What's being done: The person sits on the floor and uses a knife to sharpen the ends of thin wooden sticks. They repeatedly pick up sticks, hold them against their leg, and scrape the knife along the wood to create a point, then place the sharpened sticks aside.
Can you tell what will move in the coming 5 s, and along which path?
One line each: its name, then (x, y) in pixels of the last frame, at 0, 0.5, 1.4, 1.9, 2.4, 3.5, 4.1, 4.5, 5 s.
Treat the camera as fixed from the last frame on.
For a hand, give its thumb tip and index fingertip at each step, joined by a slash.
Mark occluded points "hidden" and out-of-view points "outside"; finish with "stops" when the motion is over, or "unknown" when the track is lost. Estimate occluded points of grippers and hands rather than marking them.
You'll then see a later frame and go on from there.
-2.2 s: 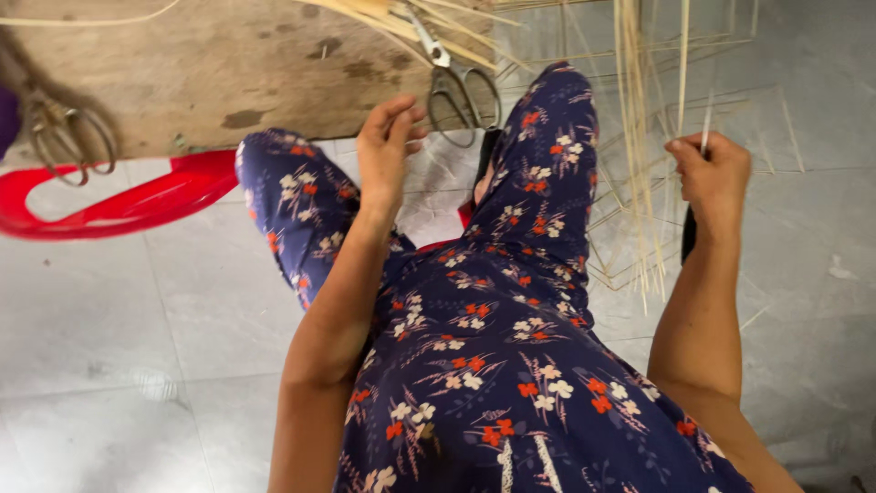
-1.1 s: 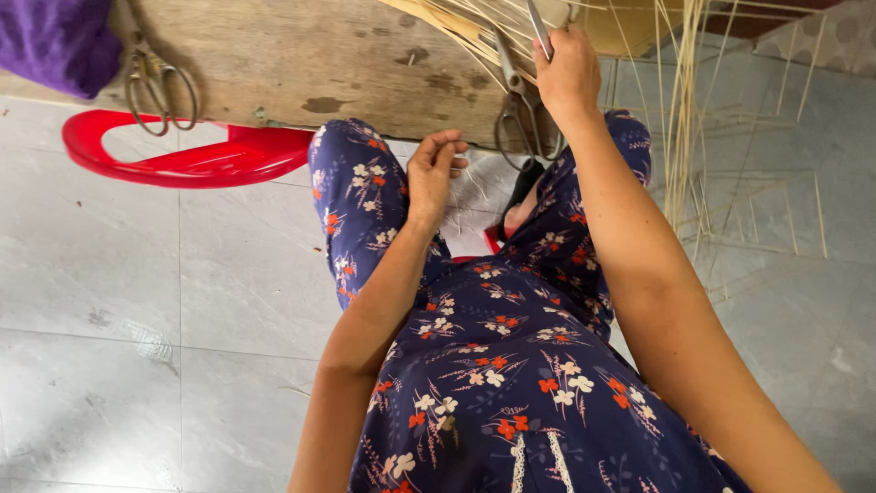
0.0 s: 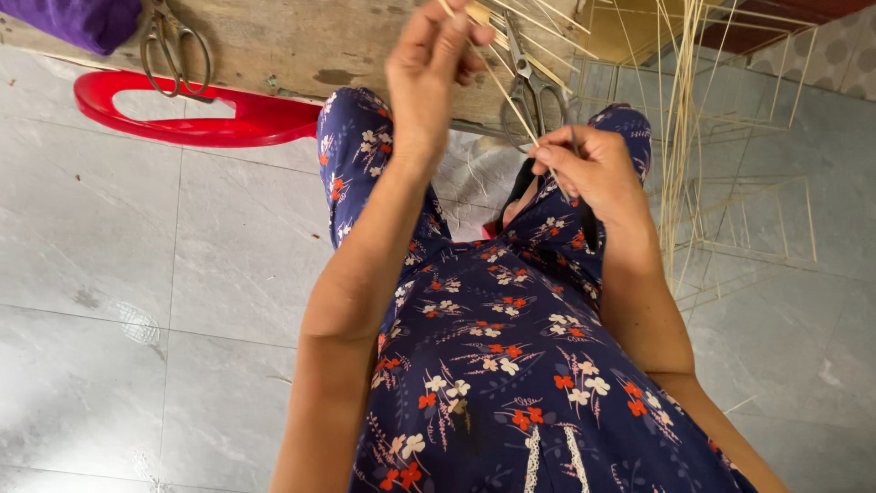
black-handled knife: (575, 192) (683, 131) (766, 206) (767, 195) (799, 174) (525, 193) (529, 193) (574, 168) (566, 170)
thin bamboo stick: (479, 52) (392, 86) (452, 84) (425, 85) (517, 83) (505, 138) (494, 170) (484, 182) (492, 182)
left hand: (463, 24)/(473, 13) (387, 86)/(402, 78) (270, 52)/(273, 32) (221, 72)/(243, 65) (423, 72)/(423, 2) (468, 169)/(481, 164) (466, 190)/(473, 178) (439, 208)/(447, 198) (474, 199)/(484, 190)
right hand: (542, 151)/(536, 150) (653, 102)/(651, 106) (795, 145)/(795, 148) (811, 130)/(803, 137) (867, 94)/(844, 120) (505, 187)/(498, 145) (509, 187)/(505, 155) (556, 156)/(559, 123) (549, 165)/(548, 137)

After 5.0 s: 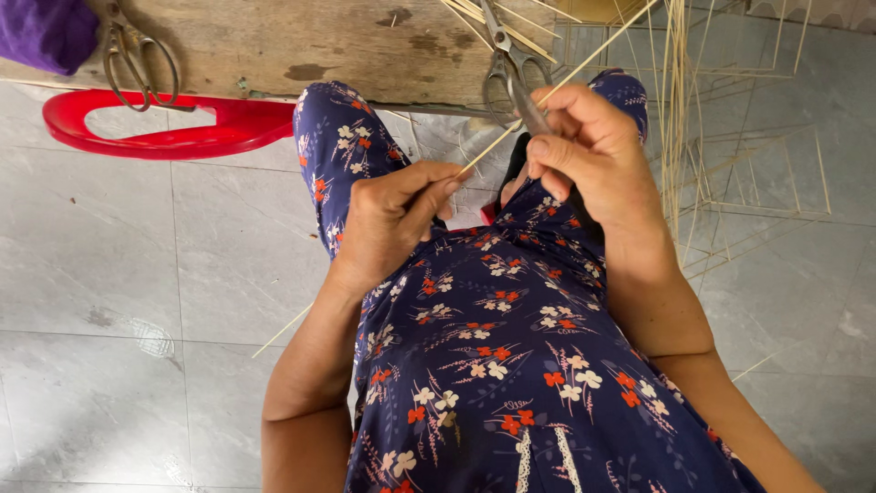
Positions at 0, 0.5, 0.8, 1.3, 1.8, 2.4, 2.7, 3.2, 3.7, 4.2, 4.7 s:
black-handled knife: (550, 144) (576, 135) (589, 121) (574, 124) (584, 108) (584, 124) (548, 161) (635, 104) (513, 176) (508, 167) (540, 137)
thin bamboo stick: (472, 163) (468, 170) (469, 172) (482, 157) (440, 186) (390, 138) (417, 126) (447, 130) (470, 111) (464, 138) (461, 145)
left hand: (454, 183)/(465, 173) (419, 213)/(429, 201) (420, 218)/(429, 208) (449, 194)/(457, 168) (458, 178)/(465, 164) (403, 113)/(410, 104) (445, 86)/(447, 75) (400, 181)/(403, 172) (428, 158)/(434, 144) (423, 174)/(429, 164) (395, 201)/(401, 190)
right hand: (531, 140)/(529, 108) (560, 119)/(560, 86) (571, 105)/(571, 80) (555, 116)/(558, 81) (574, 90)/(571, 65) (569, 95)/(558, 39) (534, 119)/(513, 68) (660, 47)/outside (497, 156)/(486, 94) (486, 156)/(476, 122) (520, 122)/(513, 95)

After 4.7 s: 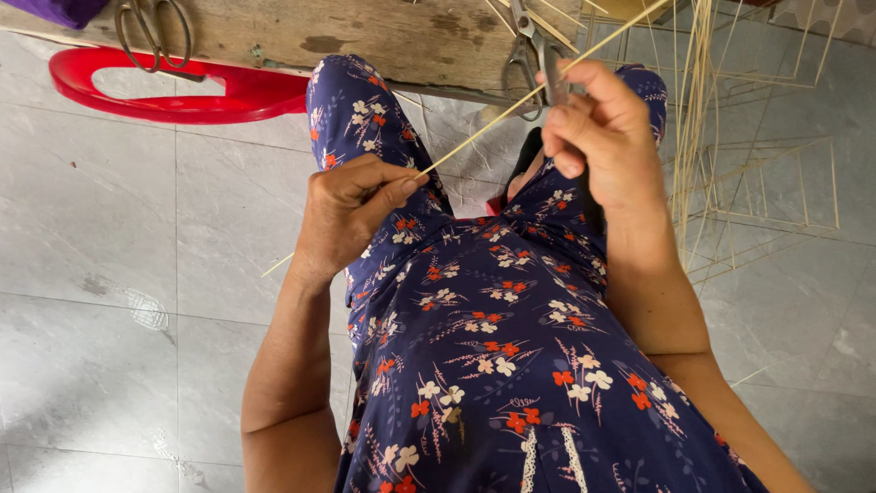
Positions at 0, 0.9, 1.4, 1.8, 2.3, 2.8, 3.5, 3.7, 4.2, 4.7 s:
black-handled knife: (568, 126) (637, 105) (729, 103) (650, 121) (521, 188) (578, 137) (500, 176) (499, 172) (512, 162) (549, 138)
thin bamboo stick: (486, 129) (475, 148) (468, 148) (383, 132) (315, 40) (377, 131) (451, 155) (449, 160) (444, 167) (445, 168)
left hand: (413, 183)/(419, 172) (381, 208)/(387, 198) (320, 223)/(331, 213) (378, 148)/(388, 129) (404, 56)/(405, 47) (393, 147)/(391, 117) (442, 165)/(447, 157) (436, 172)/(441, 164) (432, 184)/(436, 163) (423, 186)/(429, 173)
right hand: (549, 109)/(543, 81) (629, 72)/(628, 49) (758, 34)/(767, 15) (660, 73)/(668, 24) (511, 169)/(483, 105) (581, 96)/(561, 56) (471, 168)/(462, 136) (480, 164)/(470, 132) (489, 148)/(481, 117) (533, 126)/(525, 95)

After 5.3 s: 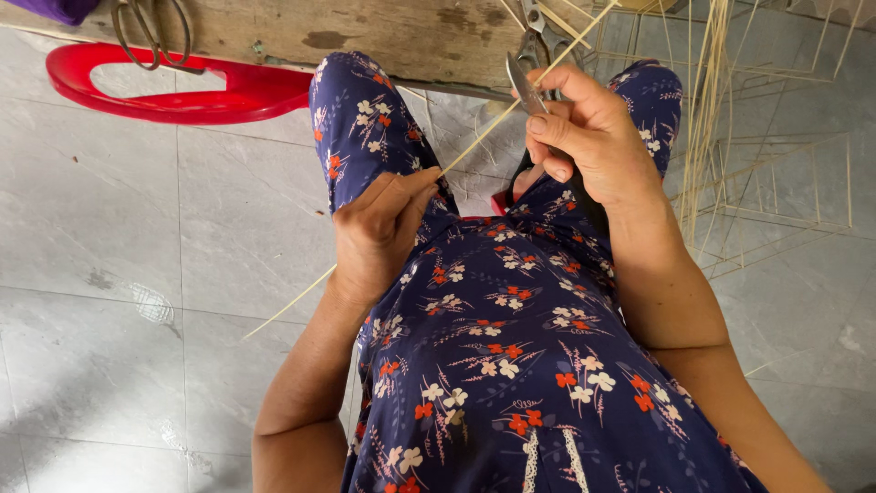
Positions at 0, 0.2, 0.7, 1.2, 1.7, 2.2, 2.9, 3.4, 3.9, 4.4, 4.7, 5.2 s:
black-handled knife: (554, 140) (591, 115) (681, 95) (507, 182) (524, 162) (561, 119) (647, 95) (599, 125) (581, 132) (589, 133) (594, 119) (587, 133)
thin bamboo stick: (441, 173) (455, 156) (386, 177) (468, 129) (474, 147) (472, 153) (441, 178) (210, 22) (427, 22) (567, 22) (579, 47) (553, 77)
left hand: (431, 186)/(432, 169) (413, 190)/(416, 176) (374, 194)/(376, 181) (451, 147)/(457, 147) (453, 166)/(462, 173) (429, 189)/(439, 195) (390, 209)/(399, 215) (218, 23)/outside outside (474, 45)/(474, 33) (513, 108)/(527, 83) (475, 130)/(481, 119)
right hand: (534, 120)/(527, 89) (576, 85)/(569, 65) (687, 23)/outside (492, 175)/(473, 126) (506, 149)/(491, 125) (548, 106)/(539, 84) (643, 41)/(642, 24) (592, 73)/(575, 30) (567, 89)/(562, 31) (587, 103)/(588, 14) (586, 88)/(575, 35) (575, 108)/(565, 53)

